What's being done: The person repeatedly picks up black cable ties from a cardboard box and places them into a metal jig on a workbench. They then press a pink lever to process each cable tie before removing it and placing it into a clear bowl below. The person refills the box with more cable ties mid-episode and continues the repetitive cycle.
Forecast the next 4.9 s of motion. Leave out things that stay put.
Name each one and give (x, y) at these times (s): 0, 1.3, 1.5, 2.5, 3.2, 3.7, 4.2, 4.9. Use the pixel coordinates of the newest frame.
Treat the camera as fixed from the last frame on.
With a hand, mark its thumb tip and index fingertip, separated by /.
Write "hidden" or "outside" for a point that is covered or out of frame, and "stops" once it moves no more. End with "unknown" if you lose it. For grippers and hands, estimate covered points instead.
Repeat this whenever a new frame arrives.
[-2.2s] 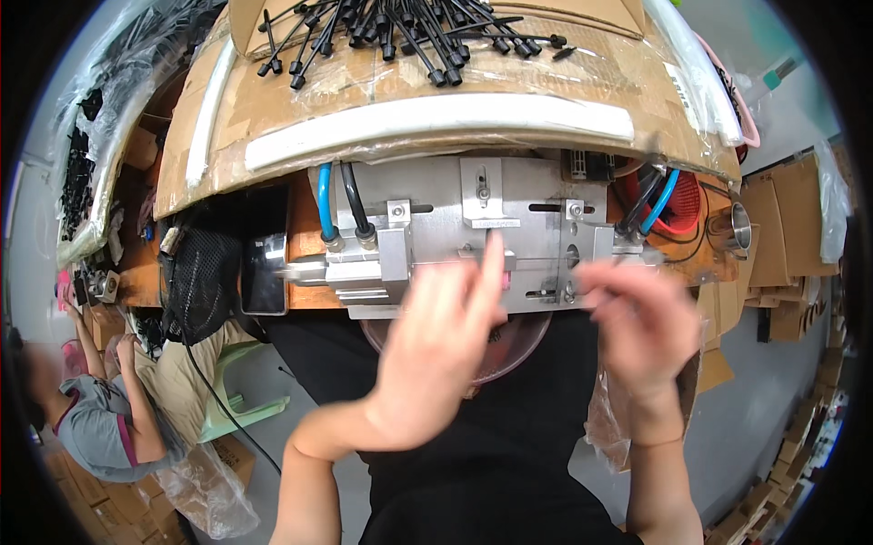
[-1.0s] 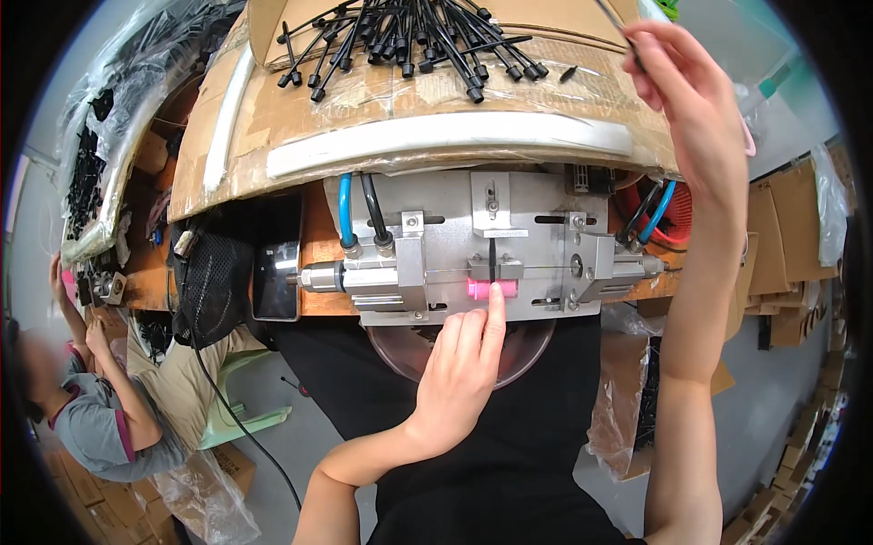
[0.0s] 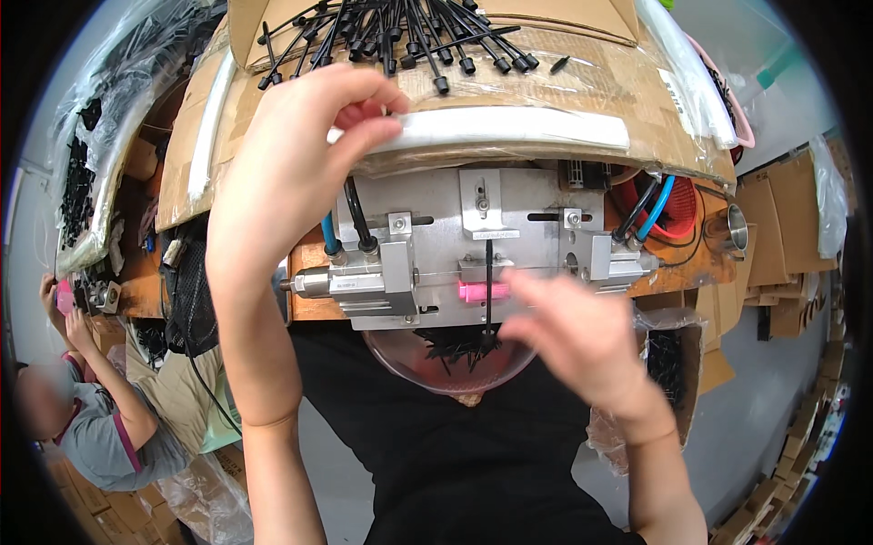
black cable tie: hidden (414, 42) (419, 74) hidden hidden hidden hidden hidden
black cable tie: hidden hidden hidden hidden (397, 179) (489, 268) hidden hidden
black cable tie: hidden hidden hidden hidden (667, 43) (715, 175) (488, 286) (487, 294)
black cable tie: hidden hidden hidden hidden (466, 60) (466, 60) (432, 92) (379, 150)
left hand: (383, 129)/(390, 109) (437, 88)/(426, 76) (422, 131)/(419, 99) (405, 71)/(414, 52) (405, 286)/(413, 211) (479, 339)/(492, 284) (505, 103)/(499, 77) (367, 242)/(351, 224)
right hand: (509, 325)/(509, 270) (488, 343)/(486, 293) (485, 347)/(483, 296) (560, 123)/(567, 105) (693, 82)/(657, 66) (687, 236)/(700, 208) (490, 341)/(490, 293) (505, 51)/(512, 45)

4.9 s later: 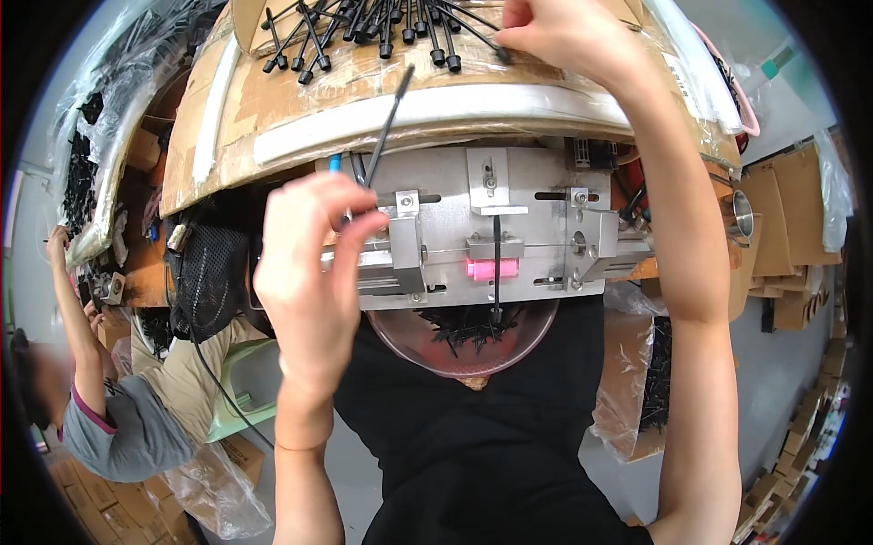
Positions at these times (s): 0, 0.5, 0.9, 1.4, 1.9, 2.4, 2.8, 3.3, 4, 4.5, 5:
black cable tie: (387, 125) (497, 249) (502, 263) hidden hidden hidden hidden hidden hidden hidden hidden
black cable tie: (472, 30) (705, 59) (535, 296) (515, 285) (500, 264) hidden hidden hidden hidden hidden hidden
black cable tie: hidden (507, 69) (507, 69) (507, 69) (507, 69) (550, 88) (737, 90) (728, 190) (495, 268) hidden hidden
black cable tie: hidden hidden hidden (451, 23) (451, 23) (447, 35) (442, 76) (496, 248) hidden hidden hidden
black cable tie: hidden hidden hidden (429, 26) (429, 26) (429, 26) (429, 26) (429, 26) (422, 35) (499, 253) (486, 278)
left hand: (375, 217)/(360, 198) (499, 321)/(502, 261) (477, 296)/(489, 217) (384, 224)/(371, 130) (389, 161)/(397, 89) (441, 70)/(446, 55) (431, 167)/(437, 144) (484, 322)/(503, 260) (425, 83)/(417, 69) (482, 330)/(499, 269) (418, 192)/(446, 136)
right hand: (511, 33)/(518, 28) (712, 74)/(693, 64) (522, 333)/(534, 277) (499, 338)/(514, 283) (499, 331)/(500, 268) (597, 81)/(596, 72) (739, 130)/(724, 94) (725, 267)/(723, 225) (487, 322)/(494, 268) (589, 290)/(601, 250) (601, 445)/(567, 393)

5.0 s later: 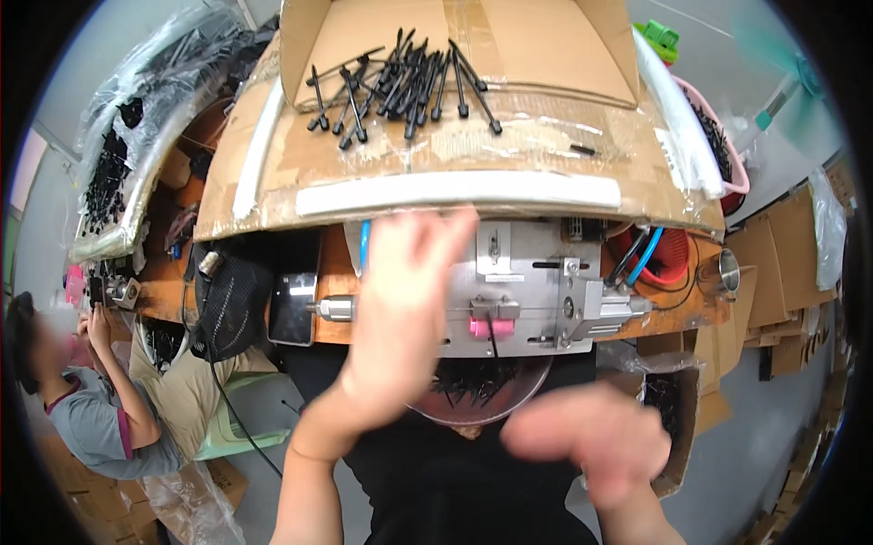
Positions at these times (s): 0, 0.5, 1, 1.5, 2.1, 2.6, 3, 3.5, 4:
black cable tie: (458, 82) (470, 103) (401, 113) (497, 310) (500, 323) hidden hidden hidden hidden
black cable tie: hidden hidden (483, 62) (514, 192) (531, 333) (501, 324) hidden hidden hidden
black cable tie: hidden hidden hidden hidden hidden hidden (452, 81) (459, 153) (498, 310)
black cable tie: hidden hidden hidden hidden hidden hidden (492, 114) (669, 97) (706, 244)
left hand: (438, 259)/(466, 214) (464, 131)/(471, 117) (388, 162)/(394, 140) (480, 383)/(498, 329) (466, 392)/(479, 332) (424, 349)/(439, 284) (421, 122)/(432, 100) (396, 218)/(404, 174) (490, 371)/(503, 323)
right hand: (576, 464)/(549, 421) outside (502, 103)/(501, 100) (627, 74)/(615, 55) (518, 382)/(532, 339) (501, 376)/(505, 324) (490, 120)/(504, 107) (662, 121)/(655, 97) (712, 314)/(706, 282)

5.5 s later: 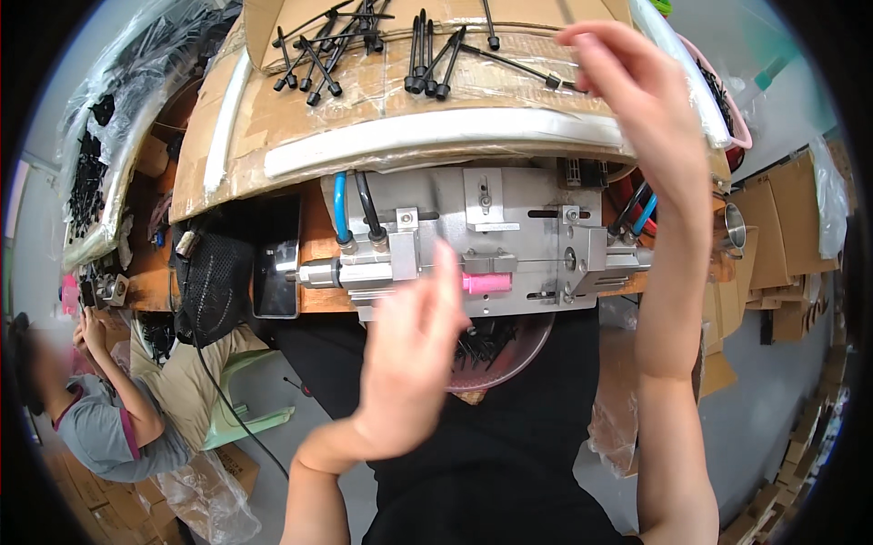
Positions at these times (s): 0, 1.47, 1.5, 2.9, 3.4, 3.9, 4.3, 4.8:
black cable tie: (511, 63) (516, 59) (513, 58) (488, 287) hidden hidden hidden hidden
black cable tie: (413, 54) (441, 166) (450, 190) hidden hidden hidden hidden hidden
black cable tie: hidden (412, 58) (412, 58) (381, 69) (494, 263) (488, 289) hidden hidden
black cable tie: (488, 20) (488, 20) (488, 20) (488, 20) (629, 34) (499, 283) (492, 279) hidden
black cable tie: hidden hidden hidden (402, 59) (402, 59) (402, 59) (402, 59) (364, 83)
black cable tie: (453, 61) (453, 61) (453, 61) (453, 61) (453, 61) (453, 61) (453, 61) (466, 48)
left hand: (438, 317)/(447, 249) (432, 249)/(446, 199) (447, 287)/(463, 235) (393, 144)/(384, 122) (489, 333)/(496, 278) (453, 328)/(444, 255) (384, 236)/(390, 167) (372, 136)/(372, 115)
right hand: (575, 49)/(566, 37) (560, 82)/(559, 59) (555, 69)/(550, 52) (523, 51)/(515, 29) (641, 72)/(630, 49) (496, 333)/(502, 284) (507, 311)/(504, 260) (475, 77)/(479, 68)

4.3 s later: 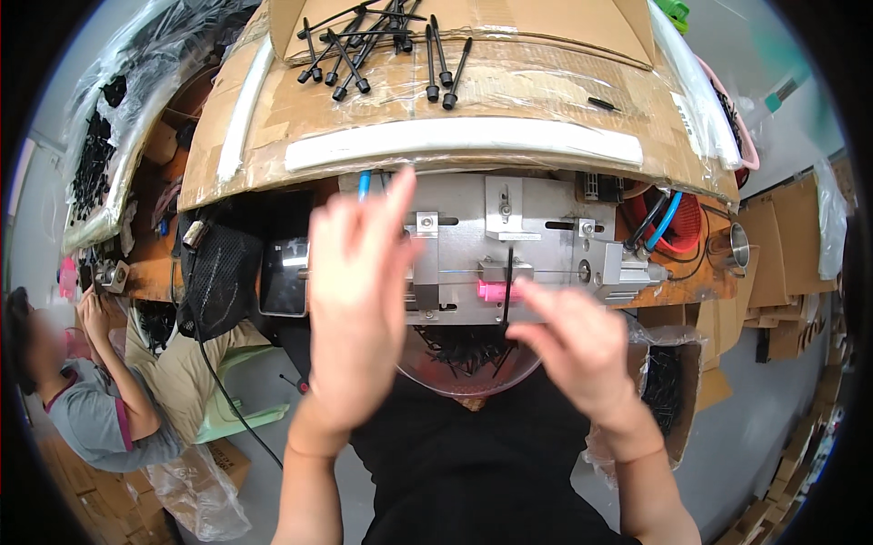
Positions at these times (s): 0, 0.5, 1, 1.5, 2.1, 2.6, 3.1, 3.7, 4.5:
black cable tie: (430, 63) (391, 82) (504, 274) hidden hidden hidden hidden hidden hidden
black cable tie: (460, 72) (493, 54) (700, 126) (518, 297) hidden hidden hidden hidden hidden
black cable tie: (441, 50) (441, 50) (441, 50) (431, 64) (498, 276) (508, 264) hidden hidden hidden
black cable tie: hidden hidden hidden hidden hidden hidden (341, 83) (415, 0) (445, 284)
left hand: (400, 243)/(413, 172) (393, 138)/(395, 116) (482, 349)/(504, 290) (426, 94)/(427, 53) (479, 359)/(499, 295) (484, 336)/(508, 274) (342, 98)/(348, 79) outside (443, 356)/(453, 286)
right hand: (520, 323)/(522, 273) (500, 84)/(504, 75) (758, 197)/(727, 145) (512, 350)/(516, 304) (552, 339)/(566, 297) (597, 305)/(601, 264) (357, 47)/(362, 38) (528, 18)/(533, 16) (406, 57)/(406, 41)

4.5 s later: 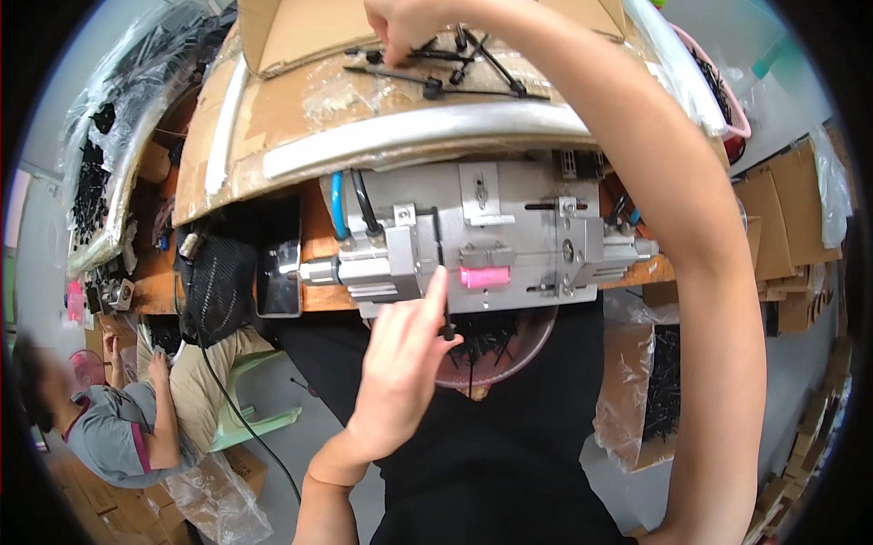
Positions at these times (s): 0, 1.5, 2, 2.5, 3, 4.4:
black cable tie: (486, 93) (496, 94) (497, 259) (503, 250) hidden hidden
black cable tie: hidden (435, 55) (435, 55) (435, 55) (407, 34) hidden
black cable tie: hidden (596, 44) (596, 44) (596, 44) (589, 40) (503, 273)
black cable tie: hidden hidden (416, 68) (416, 68) (416, 68) (428, 83)
left hand: (442, 342)/(448, 270) (427, 112)/(453, 99) (480, 336)/(501, 276) (500, 314)/(521, 254) (355, 37)/(361, 28) (452, 92)/(432, 83)
right hand: (397, 51)/(397, 36) (586, 259)/(576, 226) (615, 49)/(626, 49) (669, 95)/(672, 90) (612, 64)/(624, 59) (497, 327)/(502, 275)

